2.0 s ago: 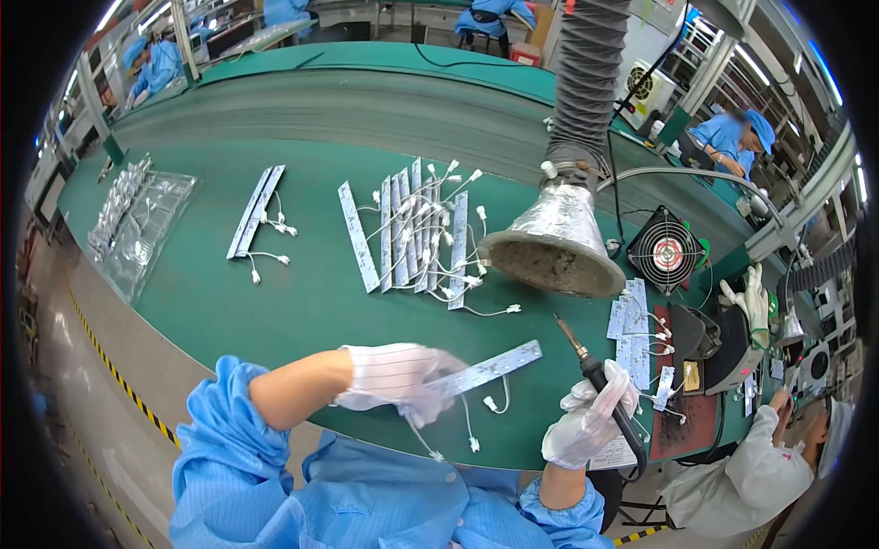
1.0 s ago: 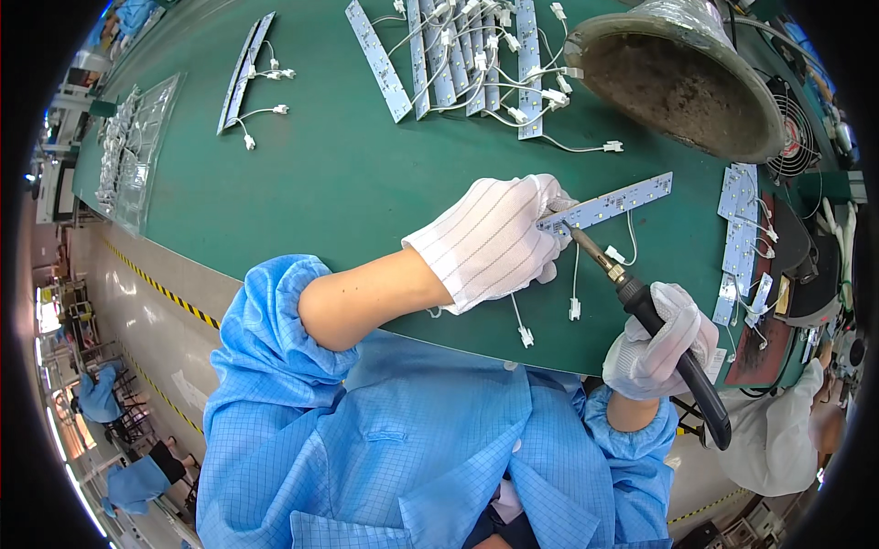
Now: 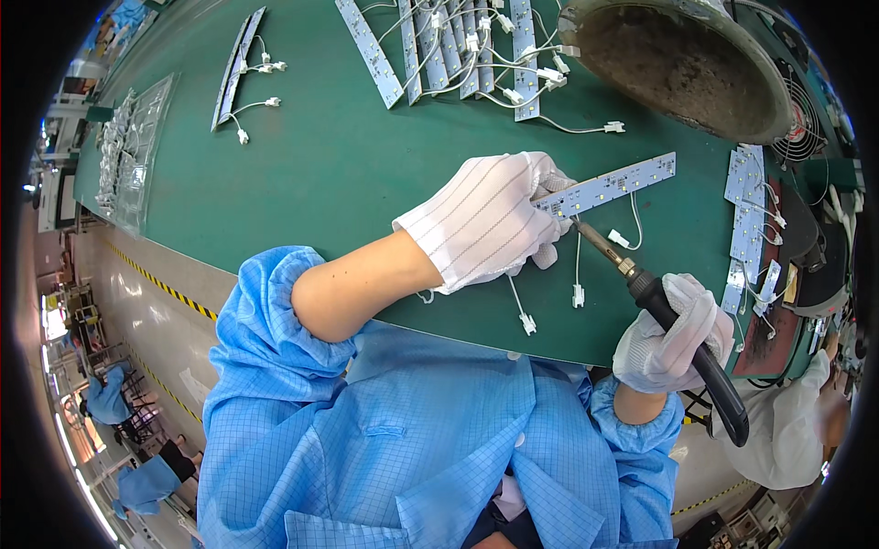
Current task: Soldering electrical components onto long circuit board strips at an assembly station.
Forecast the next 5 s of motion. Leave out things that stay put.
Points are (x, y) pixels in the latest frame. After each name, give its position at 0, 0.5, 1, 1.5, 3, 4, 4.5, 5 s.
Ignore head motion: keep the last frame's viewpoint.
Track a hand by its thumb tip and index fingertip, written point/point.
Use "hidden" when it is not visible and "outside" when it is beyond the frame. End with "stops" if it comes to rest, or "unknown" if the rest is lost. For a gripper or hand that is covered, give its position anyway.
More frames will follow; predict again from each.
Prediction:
black-handled soldering iron: (650, 292) (639, 289) (639, 288) (683, 286) (662, 293) (653, 291) (688, 283) (665, 289)
wired circuit board strip: (559, 205) (559, 204) (558, 202) (563, 218) (552, 213) (552, 211) (495, 263) (498, 271)
left hand: (550, 222)/(556, 201) (561, 227)/(553, 206) (556, 223)/(542, 219) (573, 239)/(549, 197) (571, 236)/(551, 207) (577, 233)/(549, 205) (584, 222)/(553, 180) (576, 232)/(568, 220)
right hand: (668, 288)/(693, 281) (663, 301)/(678, 286) (665, 288)/(681, 280) (701, 271)/(735, 279) (684, 287)/(713, 276) (678, 295)/(697, 285) (712, 288)/(744, 275) (674, 284)/(713, 287)

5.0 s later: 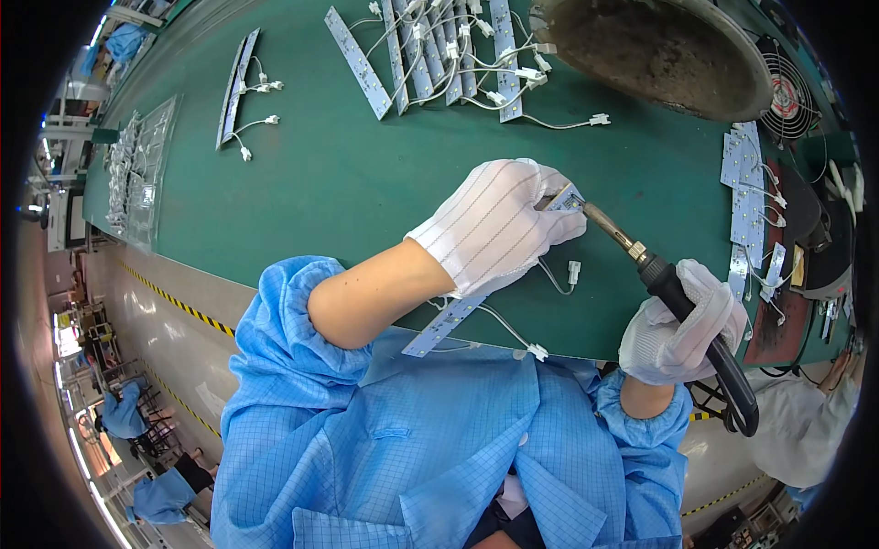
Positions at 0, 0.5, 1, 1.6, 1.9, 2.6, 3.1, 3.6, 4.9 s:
black-handled soldering iron: (661, 277) (658, 278) (662, 276) (670, 277) (663, 276) (661, 277) (694, 274) (687, 258) (676, 235)
wired circuit board strip: (494, 270) (495, 270) (496, 270) (496, 268) (497, 268) (494, 268) (454, 274) (225, 100) (202, 106)
left hand: (568, 227)/(561, 216) (558, 233)/(572, 223) (564, 234)/(567, 212) (578, 235)/(566, 205) (578, 235)/(564, 209) (567, 252)/(568, 202) (470, 300)/(466, 224) (231, 89)/(229, 97) (405, 42)/(390, 22)
right hand: (670, 272)/(710, 272) (667, 275)/(707, 271) (674, 270)/(714, 264) (686, 267)/(723, 266) (687, 265)/(715, 259) (680, 269)/(714, 260) (707, 275)/(739, 257) (700, 262)/(737, 243) (705, 250)/(692, 222)

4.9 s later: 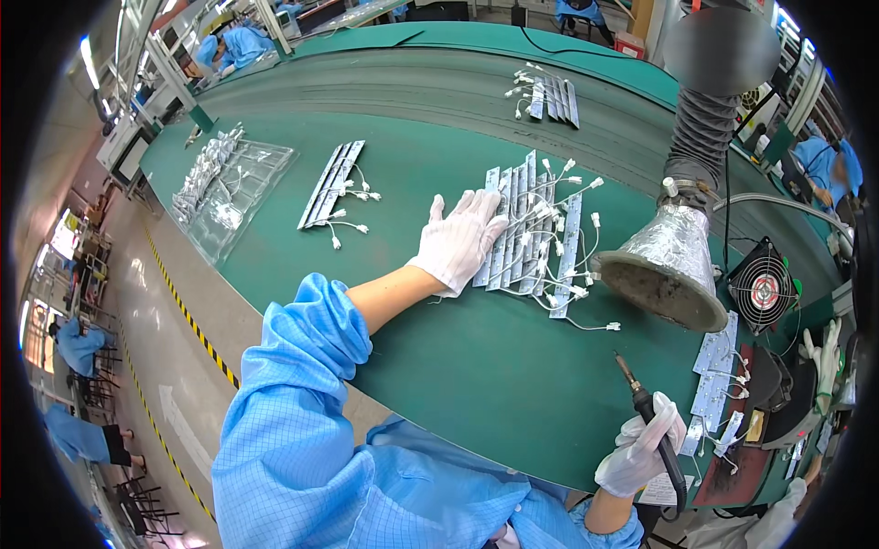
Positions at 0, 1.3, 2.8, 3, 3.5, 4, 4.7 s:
black-handled soldering iron: (646, 406) (637, 438) (642, 439) (638, 443) (641, 443) (645, 422) (641, 424)
bunch of wired circuit board strips: (552, 99) (537, 93) (360, 258) (382, 329) (398, 328) (395, 334) (399, 325)
left hand: (500, 224)/(493, 199) (541, 92)/(509, 97) (334, 250)/(346, 238) (367, 289)/(372, 280) (396, 260)/(403, 234) (360, 327)/(360, 306) (376, 347)/(386, 314)
right hand: (664, 417)/(660, 398) (613, 448)/(628, 427) (619, 448)/(635, 433) (622, 446)/(635, 432) (626, 448)/(639, 433) (629, 436)/(642, 417) (631, 434)/(642, 415)

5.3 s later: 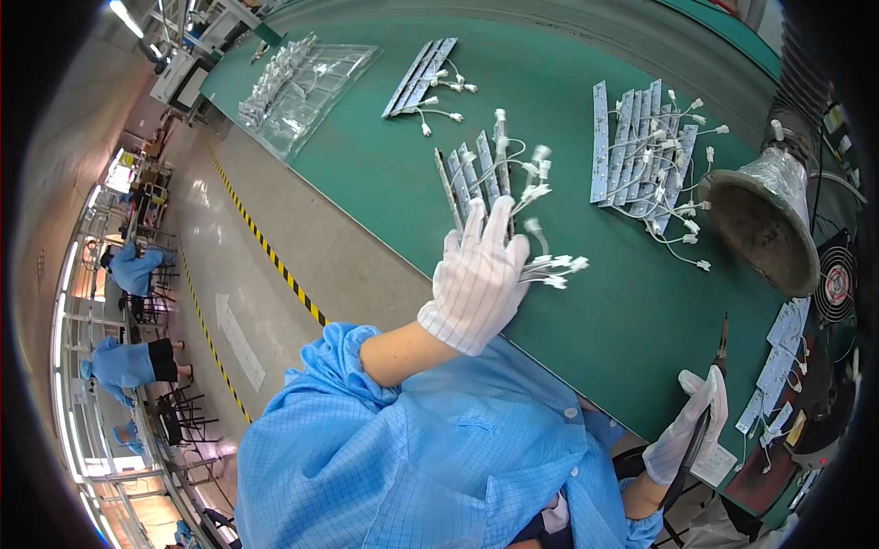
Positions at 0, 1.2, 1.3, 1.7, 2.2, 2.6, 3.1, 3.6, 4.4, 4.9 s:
black-handled soldering iron: (716, 379) (721, 385) (727, 384) (748, 465) (703, 373) (694, 378) (692, 378) (695, 384) (686, 381) (721, 391)
bunch of wired circuit board strips: (479, 203) (575, 151) stops
wired circuit board strip: hidden (548, 127) (546, 106) (642, 277) (660, 303) (661, 300) (661, 301) (661, 298) (659, 298) (659, 313)
left hand: (528, 272)/(514, 250) (550, 149)/(533, 140) (541, 128)/(542, 117) (580, 288)/(617, 262) (649, 315)/(663, 290) (648, 314)/(670, 286) (648, 314)/(665, 294) (647, 312)/(662, 295) (648, 311)/(662, 284) (663, 329)/(661, 294)
right hand: (704, 391)/(718, 372) (716, 389)/(721, 373) (725, 392)/(729, 372) (754, 443)/(785, 414) (713, 374)/(726, 367) (701, 381)/(717, 382) (695, 382)/(714, 383) (700, 385)/(719, 382) (695, 387)/(710, 385) (727, 401)/(751, 396)

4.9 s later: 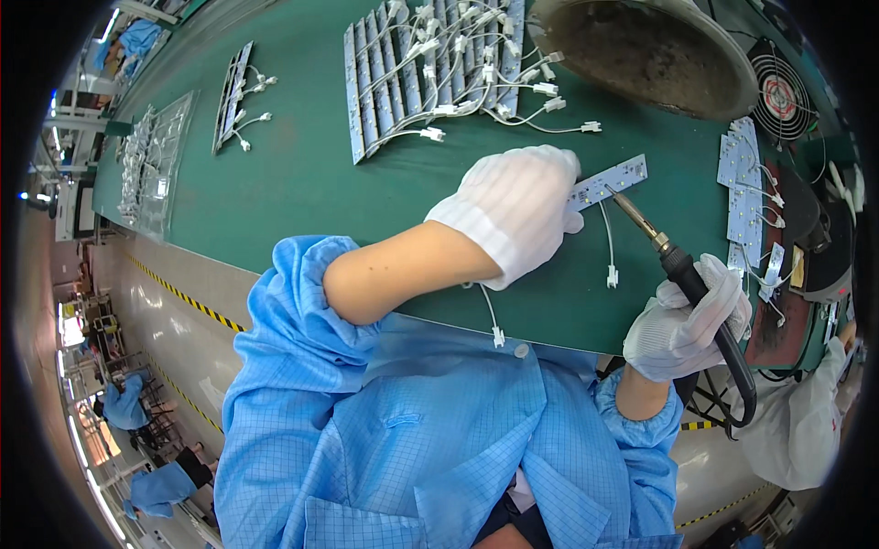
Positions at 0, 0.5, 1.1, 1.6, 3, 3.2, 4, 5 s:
black-handled soldering iron: (681, 270) (656, 273) (653, 275) (659, 276) (689, 269) (679, 276) (655, 274) (658, 277)
wired circuit board strip: (563, 206) (558, 203) (555, 203) (552, 201) (510, 243) (502, 258) stops
left hand: (576, 222)/(557, 183) (580, 222)/(566, 204) (578, 226)/(572, 205) (576, 218)/(561, 197) (598, 213)/(570, 153) (589, 221)/(571, 186) (578, 224)/(562, 203) (579, 221)/(561, 189)
right hand: (696, 279)/(726, 264) (660, 273)/(689, 271) (663, 283)/(686, 276) (666, 271)/(697, 272) (685, 265)/(730, 267) (679, 265)/(718, 266) (653, 277)/(693, 268) (669, 271)/(698, 263)

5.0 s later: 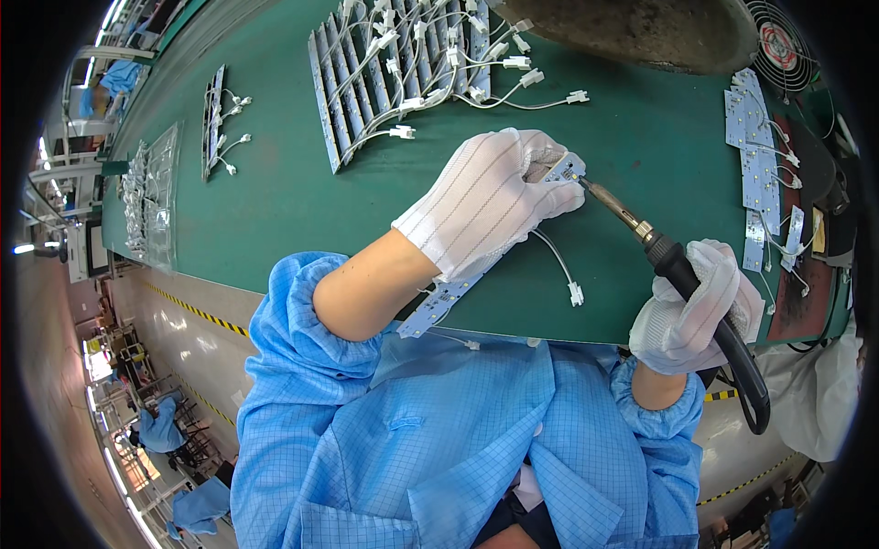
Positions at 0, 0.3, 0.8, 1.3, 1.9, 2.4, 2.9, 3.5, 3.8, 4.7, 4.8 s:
black-handled soldering iron: (669, 259) (667, 257) (700, 258) (693, 236) (692, 240) (751, 227) (653, 267) (650, 271) (660, 271) (647, 275) (663, 275)
wired circuit board strip: (494, 247) (494, 247) (463, 276) (204, 129) (198, 137) stops
wired circuit board strip: (321, 103) (321, 103) (321, 103) (321, 103) (321, 94) (392, 131) (549, 198) (552, 198) (551, 198) (551, 198) (545, 203)
left hand: (576, 203)/(554, 169) (574, 208)/(556, 168) (465, 310)/(473, 247) (213, 126)/(207, 130) (372, 114)/(323, 100) (387, 210)/(405, 162) (553, 219)/(550, 178) (555, 218)/(548, 182) (552, 222)/(552, 175) (550, 221)/(552, 177) (552, 232)/(542, 188)
right hand: (682, 250)/(712, 242) (682, 251)/(713, 242) (701, 239)/(727, 240) (702, 228)/(732, 219) (692, 226)/(731, 219) (758, 244)/(779, 234) (671, 250)/(692, 247) (664, 255)/(692, 256) (675, 258)/(702, 248) (671, 270)/(686, 253) (679, 264)/(698, 247)

